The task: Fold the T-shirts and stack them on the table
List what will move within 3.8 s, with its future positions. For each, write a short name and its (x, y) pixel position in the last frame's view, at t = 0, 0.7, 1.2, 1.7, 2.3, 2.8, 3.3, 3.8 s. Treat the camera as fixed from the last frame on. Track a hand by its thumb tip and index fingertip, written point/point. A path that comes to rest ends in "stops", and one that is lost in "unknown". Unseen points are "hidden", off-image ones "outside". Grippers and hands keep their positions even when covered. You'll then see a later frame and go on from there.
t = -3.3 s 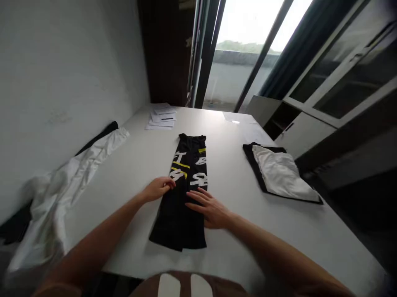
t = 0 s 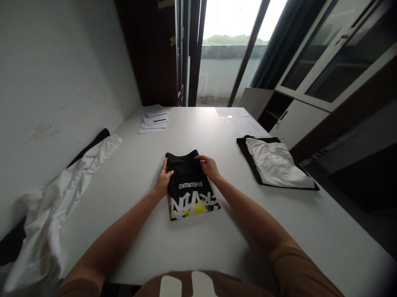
left hand: (175, 170)/(167, 158) (183, 179)/(181, 168) (178, 165)/(174, 157) (189, 183)/(189, 172) (197, 210)/(208, 203) (201, 214)/(209, 201) (173, 175)/(169, 164) (173, 175)/(172, 164)
right hand: (201, 161)/(196, 157) (190, 169)/(190, 160) unknown

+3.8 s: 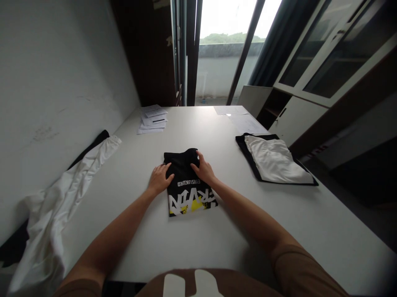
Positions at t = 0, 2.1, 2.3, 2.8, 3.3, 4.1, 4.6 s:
black printed T-shirt: (189, 183) (271, 160) (268, 160) (270, 158) (272, 156) (282, 159) (285, 158)
left hand: (173, 174)/(171, 164) (174, 175)/(178, 168) (175, 175)/(179, 169) (175, 176)/(180, 170) stops
right hand: (193, 164)/(196, 151) (282, 147)/(279, 142) (278, 150)/(283, 149) unknown

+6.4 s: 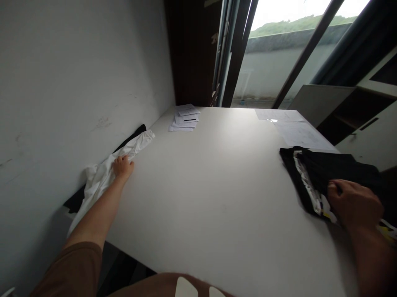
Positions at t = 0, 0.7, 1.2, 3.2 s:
plain white T-shirt: (104, 176) (127, 180) (175, 201) (195, 208)
left hand: (132, 161)/(129, 156) (178, 166)/(179, 159) (222, 188)/(227, 186) (215, 159)/(213, 157)

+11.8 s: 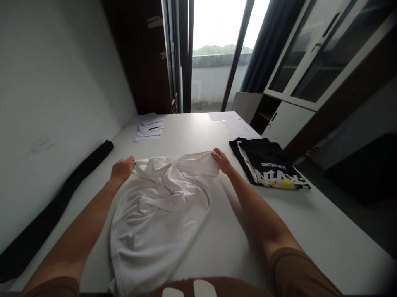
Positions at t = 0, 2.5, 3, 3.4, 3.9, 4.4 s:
plain white T-shirt: (164, 213) (174, 210) (179, 211) (181, 210) (180, 210) (183, 213)
left hand: (135, 163)/(133, 162) outside (114, 157)/(114, 159) (146, 155)/(145, 157) (157, 166)/(163, 165) unknown
right hand: (212, 154)/(215, 156) (290, 71)/(283, 79) (220, 152)/(215, 148) (203, 150)/(202, 148) (209, 158)/(205, 158) (210, 165)/(205, 165)

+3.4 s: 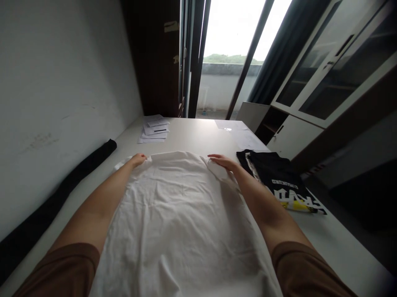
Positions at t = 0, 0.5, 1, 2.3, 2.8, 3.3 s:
plain white T-shirt: (183, 223) (183, 225) (187, 228) (184, 219) (187, 215) (184, 214)
left hand: (150, 159)/(148, 161) (162, 174)/(168, 173) unknown
right hand: (210, 159)/(209, 157) (217, 170)/(213, 168) (219, 177)/(213, 176) (220, 163)/(208, 156) (207, 158)/(205, 155) (216, 171)/(222, 166)

